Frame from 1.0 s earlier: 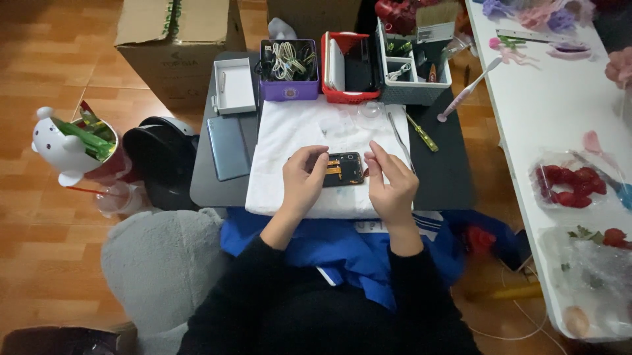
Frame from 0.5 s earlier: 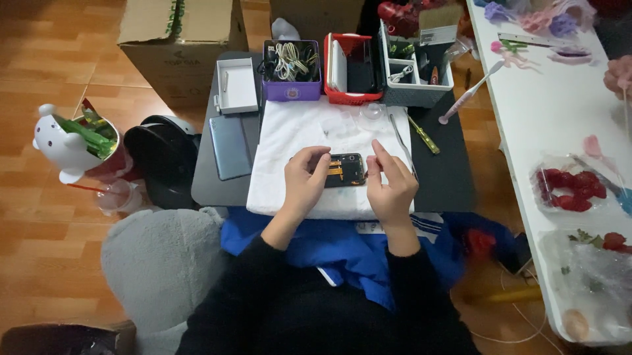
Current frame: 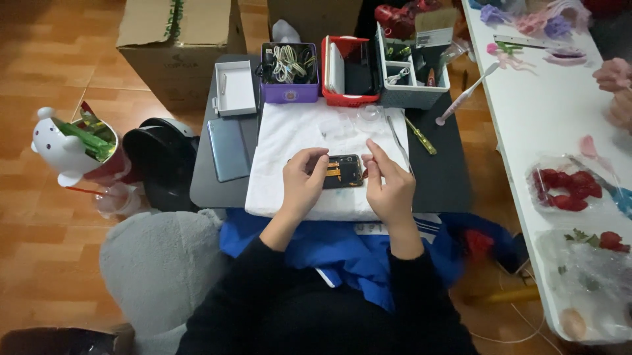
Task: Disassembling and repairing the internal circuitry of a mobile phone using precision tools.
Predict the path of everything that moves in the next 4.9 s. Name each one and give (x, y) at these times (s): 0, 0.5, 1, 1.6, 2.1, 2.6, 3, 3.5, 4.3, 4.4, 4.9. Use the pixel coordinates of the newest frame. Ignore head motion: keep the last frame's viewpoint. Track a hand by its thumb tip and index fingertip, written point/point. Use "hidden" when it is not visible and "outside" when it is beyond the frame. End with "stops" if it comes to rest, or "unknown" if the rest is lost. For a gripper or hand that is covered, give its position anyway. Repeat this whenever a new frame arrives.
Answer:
red precision screwdriver: hidden hidden hidden (365, 164) (379, 166) (377, 164) (368, 122) (347, 119) (347, 120) (350, 120) (347, 125)
right hand: (372, 160)/(369, 142) (369, 160)/(367, 144) (369, 158)/(374, 144) (367, 167)/(364, 143) (365, 163)/(375, 144) (369, 172)/(379, 141) (349, 120)/(355, 119) (336, 117)/(339, 118) (338, 115)/(341, 116) (344, 112)/(345, 114) (341, 117)/(342, 125)

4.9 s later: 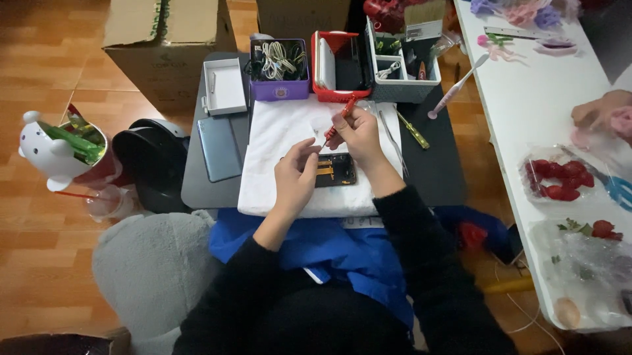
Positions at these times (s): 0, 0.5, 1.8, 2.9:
left hand: (315, 154)/(315, 139) (321, 160)/(319, 144) (325, 159)/(320, 150) (326, 157)/(322, 154)

